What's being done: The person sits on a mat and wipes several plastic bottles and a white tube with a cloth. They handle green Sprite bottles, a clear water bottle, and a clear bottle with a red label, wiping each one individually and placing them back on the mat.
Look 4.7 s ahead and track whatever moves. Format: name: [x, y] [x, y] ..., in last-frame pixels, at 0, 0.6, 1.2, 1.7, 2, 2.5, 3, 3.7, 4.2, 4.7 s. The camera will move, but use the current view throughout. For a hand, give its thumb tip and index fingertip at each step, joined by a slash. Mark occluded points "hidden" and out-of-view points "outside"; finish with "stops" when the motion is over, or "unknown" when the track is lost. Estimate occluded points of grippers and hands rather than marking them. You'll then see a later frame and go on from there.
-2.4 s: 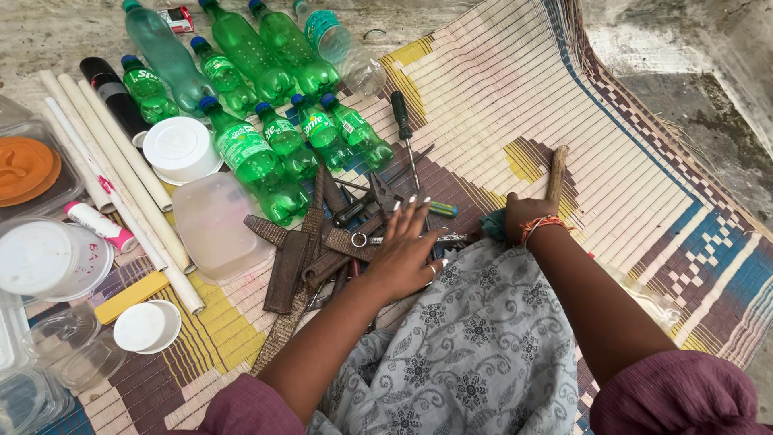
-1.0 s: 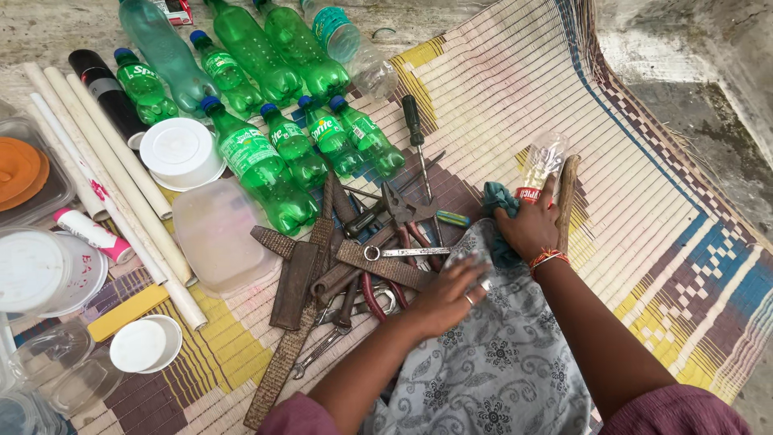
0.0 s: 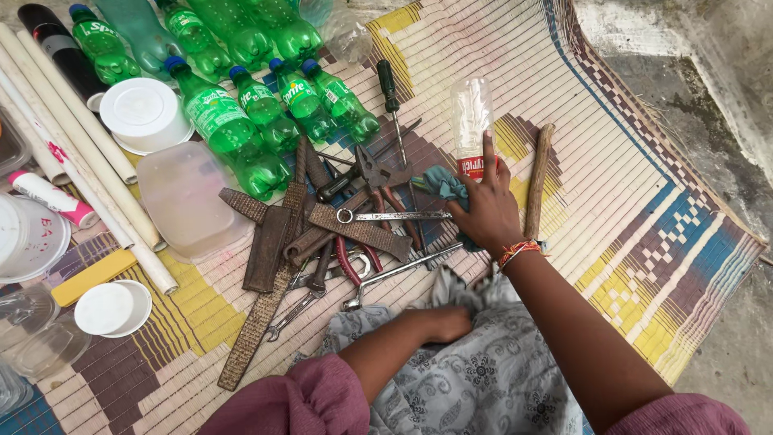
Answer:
clear bottle with red label and cap: [472, 139] [398, 137] [372, 181] [345, 172] [359, 212] [370, 214] [377, 211] [398, 191] [338, 160] [327, 155]
teal cloth: [447, 190] [370, 173] [366, 178] [319, 144] [356, 180] [358, 191] [335, 188] [421, 213] [335, 232] [342, 256]
left hand: [467, 335]/[470, 332] [382, 220]/[359, 182] [395, 255]/[360, 206] [341, 201]/[319, 177] [328, 221]/[319, 205] [335, 227]/[327, 211] [344, 222]/[333, 205] [330, 235]/[333, 227] [326, 190]/[335, 176] [311, 176]/[319, 176]
right hand: [450, 208]/[457, 180] [396, 167]/[398, 161] [397, 168]/[386, 188] [358, 189]/[364, 153] [386, 167]/[378, 167] [402, 189]/[382, 181] [381, 217]/[371, 196] [466, 186]/[436, 181] [349, 201]/[366, 170] [381, 200]/[339, 202]

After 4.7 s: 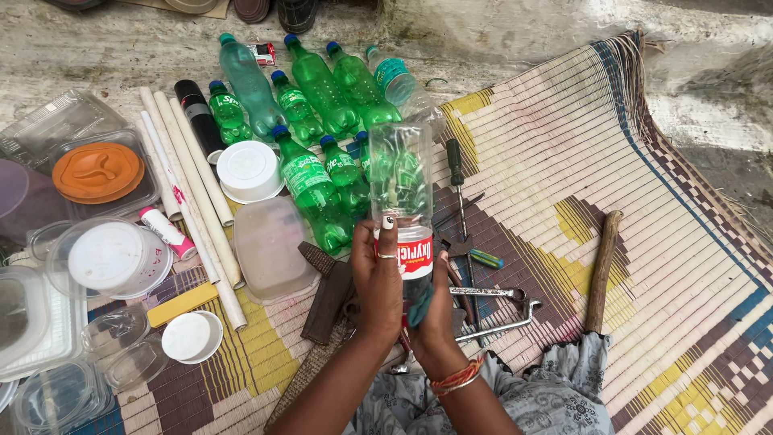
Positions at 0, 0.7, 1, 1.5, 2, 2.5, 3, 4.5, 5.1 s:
clear bottle with red label and cap: [403, 211] [326, 196] [303, 183] [296, 192] [305, 196] [319, 195] [363, 190] [419, 218] [454, 204]
teal cloth: [420, 302] [410, 278] [479, 304] stops
left hand: [388, 228]/[391, 228] [309, 200]/[324, 205] [288, 189]/[295, 196] [279, 193]/[288, 201] [288, 202]/[297, 210] [302, 198]/[310, 205] [352, 200]/[346, 200] [428, 234]/[400, 207] [412, 262]/[405, 205]
right hand: [442, 254]/[403, 252] [424, 259]/[436, 262] [384, 250]/[383, 238] [361, 250]/[369, 240] [365, 231]/[378, 219] [371, 257]/[394, 244] [383, 261]/[409, 274] [452, 176]/[451, 184] [488, 163]/[496, 173]

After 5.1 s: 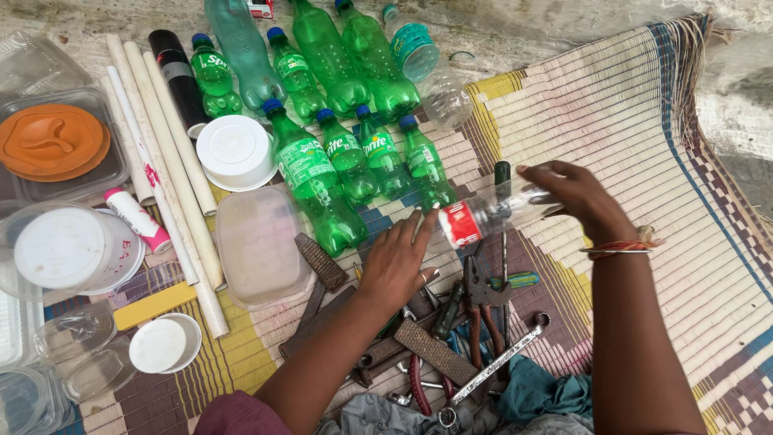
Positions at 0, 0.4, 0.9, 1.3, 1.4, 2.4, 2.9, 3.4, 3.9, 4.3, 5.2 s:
clear bottle with red label and cap: [481, 215] [514, 165] [468, 161] [456, 155] stops
teal cloth: [543, 393] [543, 393] [543, 393] [543, 393] [543, 393] [543, 393] [543, 393] [543, 393] [543, 393] [543, 393] [570, 345]
short rusty file piece: [320, 261] [320, 261] [320, 261] [320, 261] [320, 261] [320, 261] [320, 261] [320, 261] [320, 261] [332, 264] [445, 298]
left hand: [429, 275]/[427, 213] [416, 254]/[408, 198] [403, 252]/[399, 197] [396, 248]/[388, 195] [394, 245]/[385, 190] [378, 189]/[360, 147] [378, 180]/[357, 141] [366, 200]/[338, 164] [295, 254]/[267, 219] [314, 267]/[294, 223] [437, 293]/[448, 300]
right hand: [526, 175]/[530, 183] [574, 162]/[572, 175] [478, 190]/[501, 184] [462, 198]/[484, 172] [461, 195]/[483, 170] [456, 109]/[473, 72] [462, 114]/[480, 74] [402, 199]/[407, 198] [325, 281]/[354, 273] [331, 287]/[359, 273] [561, 353]/[580, 334]

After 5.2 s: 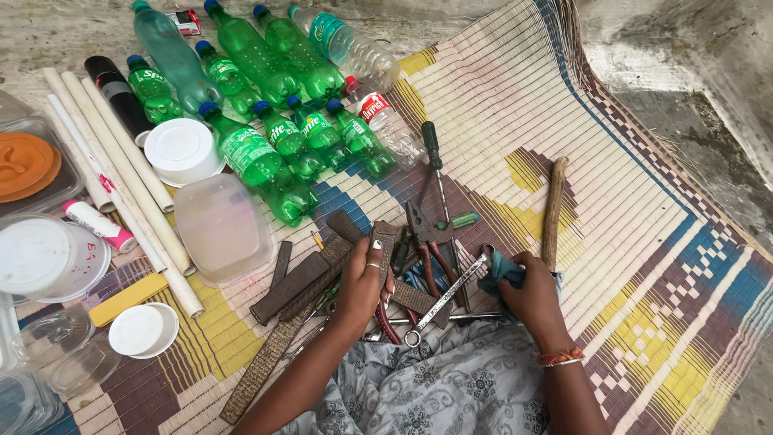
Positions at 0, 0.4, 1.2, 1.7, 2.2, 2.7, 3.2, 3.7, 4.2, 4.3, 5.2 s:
teal cloth: [505, 272] [399, 244] [383, 247] [374, 261] [357, 273] [358, 274] [365, 274] [366, 278] [380, 259] [367, 241] [352, 243]
short rusty file piece: [384, 248] [373, 230] [341, 241] [359, 245] [332, 254] [338, 248] [335, 241] [340, 244] [309, 241] [321, 239] [329, 255]
left hand: [377, 247]/[390, 252] [379, 262]/[377, 233] [367, 264]/[332, 222] [352, 232]/[377, 228] [332, 246]/[343, 237] [328, 237]/[339, 226] [336, 242]/[336, 224] [334, 242]/[353, 245] [296, 227]/[319, 225] [300, 232]/[310, 227] [327, 286]/[312, 230]
right hand: [502, 283]/[515, 262] [399, 247]/[392, 239] [385, 252]/[377, 247] [369, 258]/[360, 270] [359, 277]/[348, 281] [359, 279]/[352, 282] [363, 278]/[353, 280] [362, 284]/[352, 284] [383, 257]/[378, 249] [362, 251]/[365, 233] [339, 245]/[337, 256]

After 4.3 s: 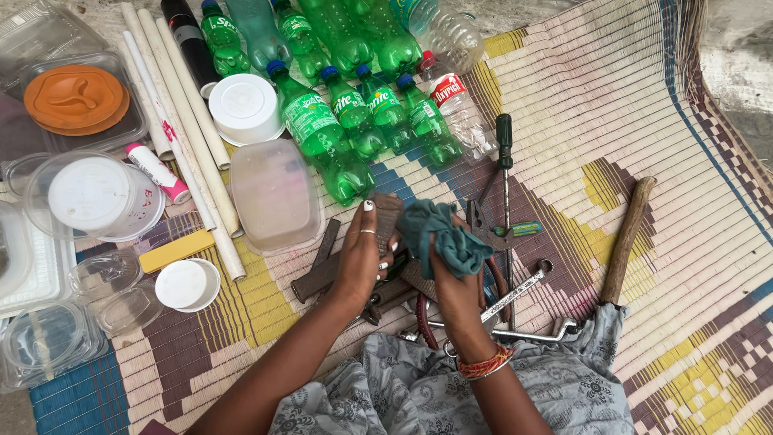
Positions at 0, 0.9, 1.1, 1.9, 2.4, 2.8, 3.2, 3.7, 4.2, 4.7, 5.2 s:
teal cloth: [440, 236] [419, 234] [429, 237] [447, 221] [437, 217] [443, 220] [433, 248] [426, 242] [421, 257] [431, 247] [444, 212]
short rusty file piece: [385, 222] [394, 241] [401, 247] [414, 236] [418, 248] [424, 238] [419, 234] [411, 226] [388, 215] [399, 194] [415, 216]
left hand: [368, 212]/[375, 207] [387, 272]/[381, 213] [402, 282]/[399, 225] [416, 257]/[399, 198] [419, 250]/[427, 267] [415, 253]/[418, 269] [408, 229]/[410, 214] [403, 208]/[411, 209] [367, 194]/[389, 193] [374, 182]/[391, 173] [412, 237]/[406, 182]
right hand: [429, 243]/[434, 225] [405, 232]/[398, 242] [423, 226]/[410, 239] [436, 221]/[439, 209] [429, 224]/[427, 215] [444, 211]/[429, 212] [434, 224]/[423, 222] [422, 221]/[410, 218] [408, 234]/[405, 238] [425, 237]/[424, 226] [427, 204]/[420, 199]

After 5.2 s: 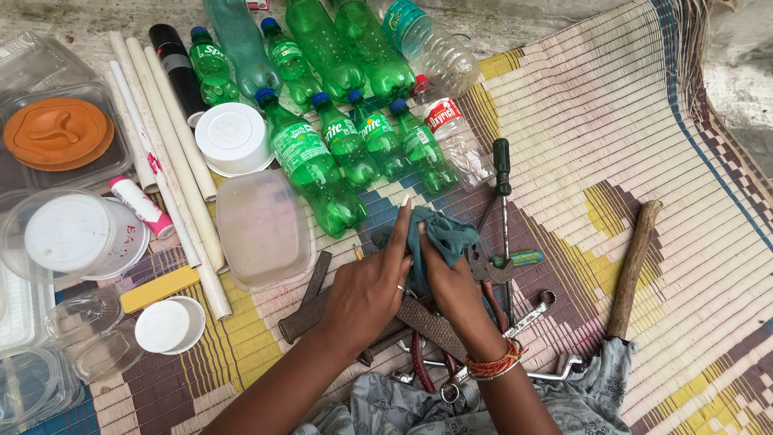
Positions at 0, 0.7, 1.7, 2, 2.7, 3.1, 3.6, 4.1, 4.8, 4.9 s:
teal cloth: [440, 239] [440, 233] [452, 218] [452, 218] [452, 218] [452, 218] [452, 218] [452, 218] [452, 218] [433, 218]
short rusty file piece: [408, 248] hidden [436, 195] [490, 129] [479, 117] [483, 128] stops
long screwdriver with dark green handle: [504, 193] [504, 193] [504, 193] [504, 193] [504, 193] [504, 193] [531, 197] [587, 180] [450, 252] [441, 256]
left hand: [406, 268]/[399, 212] [385, 265]/[416, 211] [409, 144]/[414, 166] [450, 106]/[459, 117] [433, 99]/[455, 115] [426, 101]/[452, 116] [418, 133]/[450, 143] [440, 160]/[474, 160] [403, 241]/[400, 205] [399, 264]/[400, 223]
right hand: [422, 233]/[415, 227] [439, 230]/[426, 229] [434, 186]/[440, 167] [495, 125]/[498, 119] [478, 121]/[494, 109] [487, 128]/[513, 130] [522, 137]/[540, 146] [577, 80]/[568, 83] [432, 214]/[424, 197] [431, 221]/[435, 202]

